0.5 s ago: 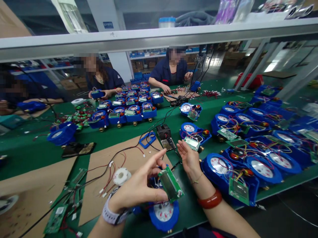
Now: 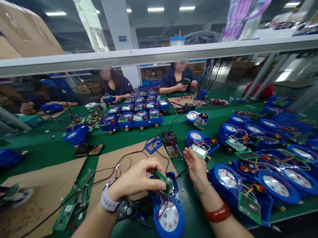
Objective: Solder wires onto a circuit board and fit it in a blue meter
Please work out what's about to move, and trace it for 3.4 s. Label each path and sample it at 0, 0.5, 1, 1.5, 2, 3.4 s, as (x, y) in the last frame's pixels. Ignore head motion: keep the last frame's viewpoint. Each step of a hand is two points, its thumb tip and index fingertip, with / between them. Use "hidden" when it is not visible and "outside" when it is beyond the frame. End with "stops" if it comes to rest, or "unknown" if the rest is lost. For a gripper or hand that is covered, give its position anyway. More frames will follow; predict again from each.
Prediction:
green circuit board with display: (161, 179) (156, 175) (149, 175) (150, 176) (152, 176) (151, 179)
left hand: (168, 187)/(164, 178) (163, 170)/(155, 172) (158, 169)/(147, 171) (161, 166)/(151, 172) (161, 164)/(148, 169) (161, 166)/(149, 171)

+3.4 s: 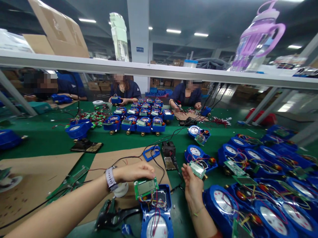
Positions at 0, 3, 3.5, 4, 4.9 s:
blue meter with white dial: (156, 213) outside outside outside (200, 215)
green circuit board with display: (146, 188) outside outside outside outside
right hand: (187, 165)/(188, 164) outside unknown

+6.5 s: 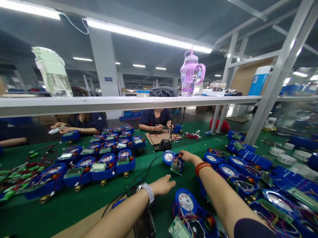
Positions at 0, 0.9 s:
blue meter with white dial: (173, 161) (183, 172)
left hand: (175, 181)/(174, 178) (181, 171)/(180, 171)
right hand: (177, 156)/(178, 154) (190, 174)/(189, 168)

